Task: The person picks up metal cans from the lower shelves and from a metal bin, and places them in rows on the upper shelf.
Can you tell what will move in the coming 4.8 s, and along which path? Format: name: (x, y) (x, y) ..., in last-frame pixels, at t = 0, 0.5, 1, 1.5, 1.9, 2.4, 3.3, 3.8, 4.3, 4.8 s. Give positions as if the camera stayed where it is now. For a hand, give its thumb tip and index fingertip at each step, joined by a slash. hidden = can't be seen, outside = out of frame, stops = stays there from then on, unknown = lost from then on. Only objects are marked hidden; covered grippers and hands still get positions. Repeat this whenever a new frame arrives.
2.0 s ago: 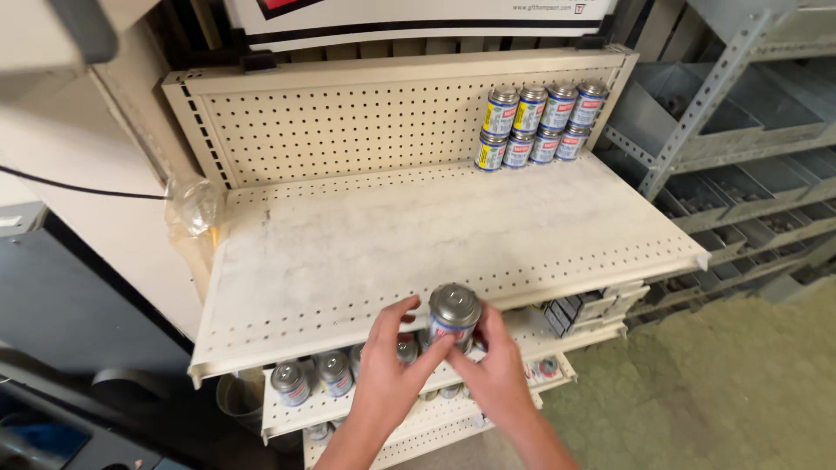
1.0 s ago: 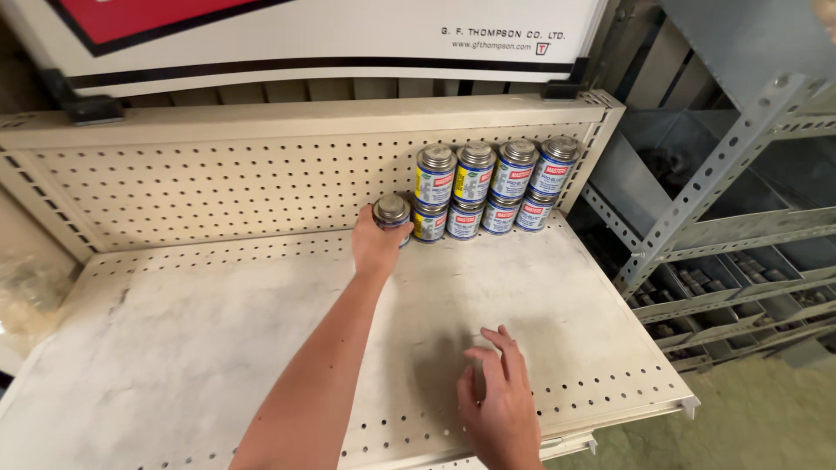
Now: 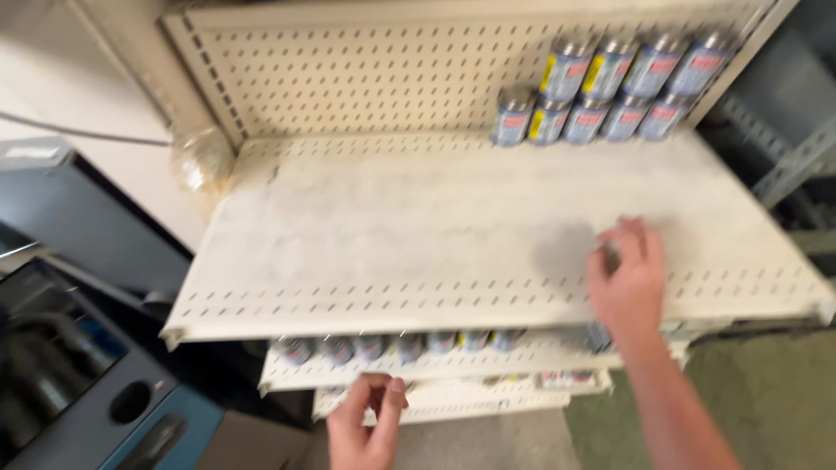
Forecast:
small metal can with blue label: (295, 350) (295, 350) (291, 334) (274, 391) outside (362, 325) (510, 51) (524, 56) stops
left hand: (398, 382)/(399, 393) (303, 401)/(295, 402) (314, 344)/(278, 324) (304, 395)/(275, 371) outside/(271, 441) (389, 347)/(351, 289) (532, 48)/(495, 43) (544, 62)/(509, 34) (531, 99)/(488, 68) (392, 262)/(373, 235)
right hand: (607, 249)/(603, 236) outside/(467, 421) outside outside outside/(307, 457) (369, 373)/(396, 307) (531, 239)/(532, 236) (530, 240)/(532, 240) (535, 233)/(536, 233) (535, 240)/(539, 233)

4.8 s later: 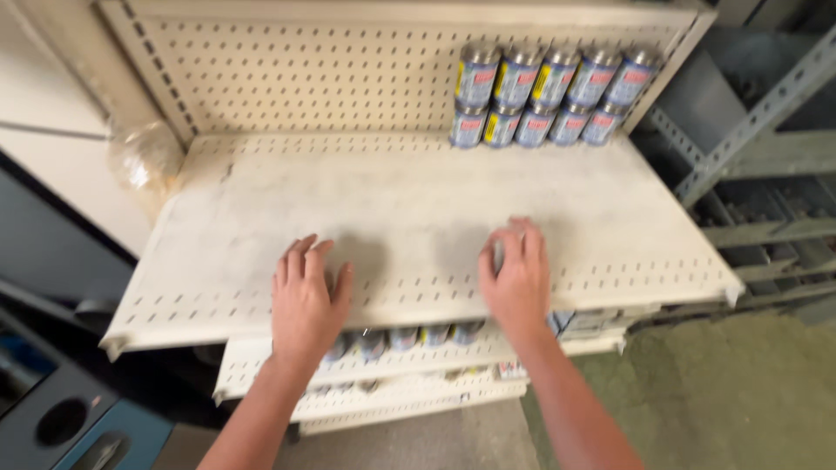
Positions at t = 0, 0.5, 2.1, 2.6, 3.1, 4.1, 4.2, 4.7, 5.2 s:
small metal can with blue and yellow label: (466, 332) (466, 332) (469, 315) (475, 359) (465, 422) (423, 154) (424, 152) (421, 142) (424, 127)
left hand: (352, 270)/(332, 243) (320, 319)/(305, 274) unknown
right hand: (492, 246)/(495, 239) (465, 345)/(486, 293) (453, 325)/(484, 304) (454, 368)/(493, 341) (431, 443)/(472, 393) (405, 161)/(432, 145) (405, 158)/(432, 142) (414, 154)/(442, 137) (409, 143)/(407, 151)

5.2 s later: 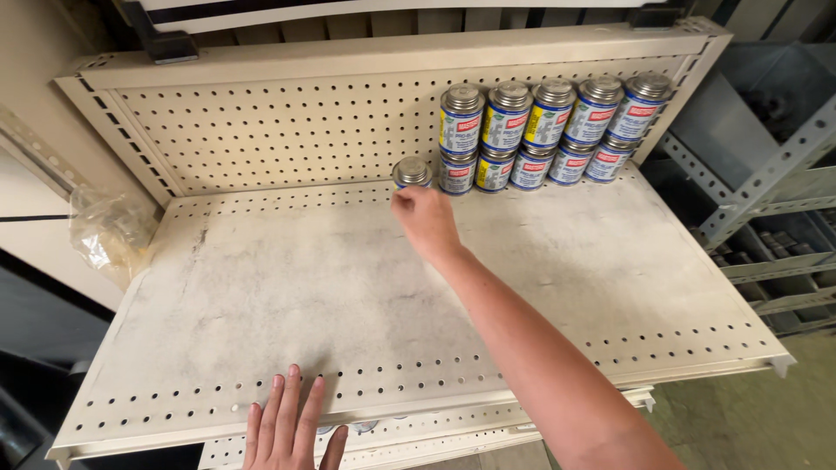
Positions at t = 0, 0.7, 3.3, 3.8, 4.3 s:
small metal can with blue and yellow label: hidden hidden (427, 391) (443, 431) outside
right hand: (397, 199)/(395, 207) (398, 261)/(391, 250) (412, 401)/(442, 367) (422, 445)/(457, 406) outside

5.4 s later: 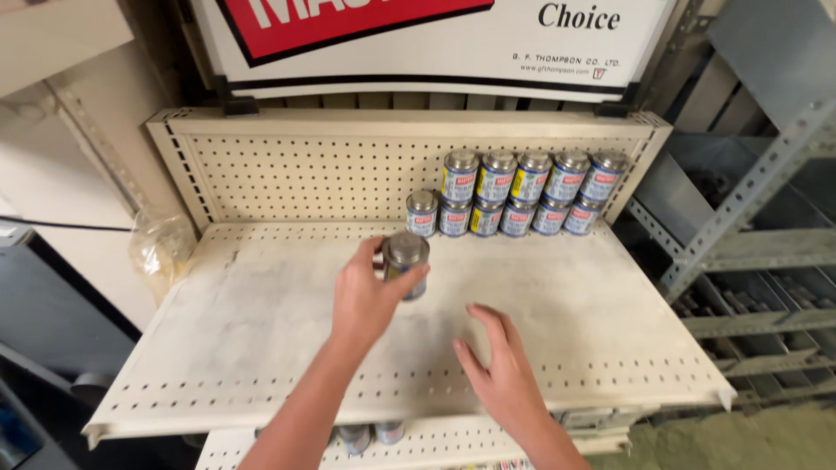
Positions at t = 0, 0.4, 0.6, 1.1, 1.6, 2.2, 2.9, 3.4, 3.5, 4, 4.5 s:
small metal can with blue and yellow label: (405, 264) (419, 177) (419, 172) (424, 175) (430, 171) stops
small metal can with blue and yellow label: (388, 431) (388, 431) (388, 431) (388, 431) (388, 431) (388, 431) (388, 431) (388, 431) (388, 431) (386, 425) outside
left hand: (424, 268)/(393, 243) (437, 171)/(406, 160) (438, 166)/(410, 154) (441, 202)/(412, 173) (432, 218)/(412, 197) (335, 358)/(329, 332) (291, 432)/(290, 372) (292, 411)/(287, 375) (288, 410)/(289, 374) (286, 420)/(287, 391) (285, 422)/(289, 379)
right hand: (458, 345)/(467, 309) (471, 347)/(476, 329) (473, 347)/(474, 336) (474, 346)/(474, 338) (477, 346)/(475, 338) (473, 344)/(479, 332) outside/(433, 454) (387, 440)/(425, 397) (381, 435)/(421, 393) (375, 428)/(394, 396) outside/(390, 460)

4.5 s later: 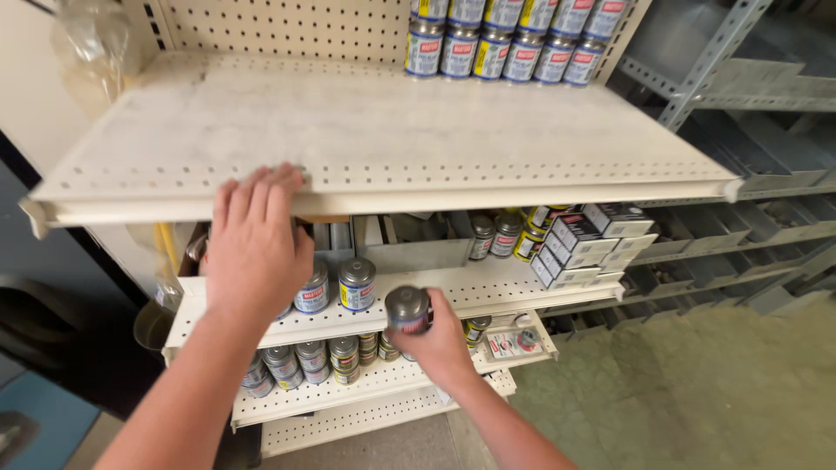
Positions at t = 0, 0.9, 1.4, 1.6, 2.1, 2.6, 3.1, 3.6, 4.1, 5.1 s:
small metal can with blue and yellow label: (409, 316) (399, 103) (387, 46) (386, 58) (390, 75) (390, 56) (392, 48) stops
left hand: (294, 233)/(298, 176) (304, 254)/(306, 180) (301, 237)/(302, 167) (318, 188)/(303, 170) (403, 100)/(366, 70) (405, 76)/(372, 50) (370, 133)/(355, 106) (373, 217)/(361, 152) (349, 221)/(359, 151) (320, 212)/(347, 163)
right hand: (384, 336)/(409, 303) (362, 123)/(421, 90) (367, 58)/(399, 48) (368, 69)/(397, 57) (485, 136)/(492, 106) (488, 150)/(487, 133) (495, 126)/(493, 118) (490, 235)/(503, 184) (418, 371)/(417, 333) (348, 298)/(365, 277)

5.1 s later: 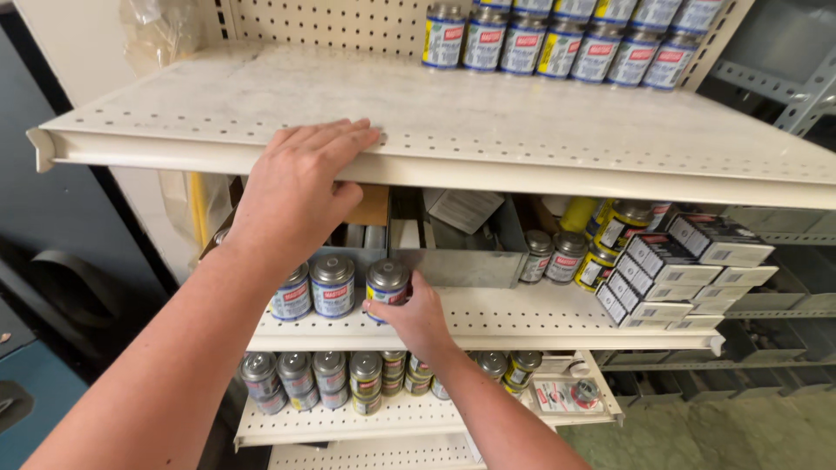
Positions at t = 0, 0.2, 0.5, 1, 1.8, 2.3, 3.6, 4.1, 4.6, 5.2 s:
small metal can with blue and yellow label: (387, 290) (392, 299) (408, 361) (445, 118) (442, 71) (443, 98) outside outside outside hidden
left hand: (338, 187)/(375, 132) (337, 187)/(375, 134) (325, 187)/(383, 134) (329, 214)/(389, 146) (370, 213)/(388, 120) (474, 112)/(422, 88) (464, 45)/(436, 35) (393, 90)/(378, 72) (244, 172)/(233, 110) (221, 219)/(200, 111)
right hand: (366, 305)/(389, 286) (370, 317)/(392, 294) (383, 394)/(406, 342) (400, 160)/(453, 118) (417, 81)/(450, 66) (520, 140)/(526, 115) (518, 145)/(517, 121) (529, 103)/(531, 87) (516, 139)/(539, 116) (326, 325)/(370, 278)

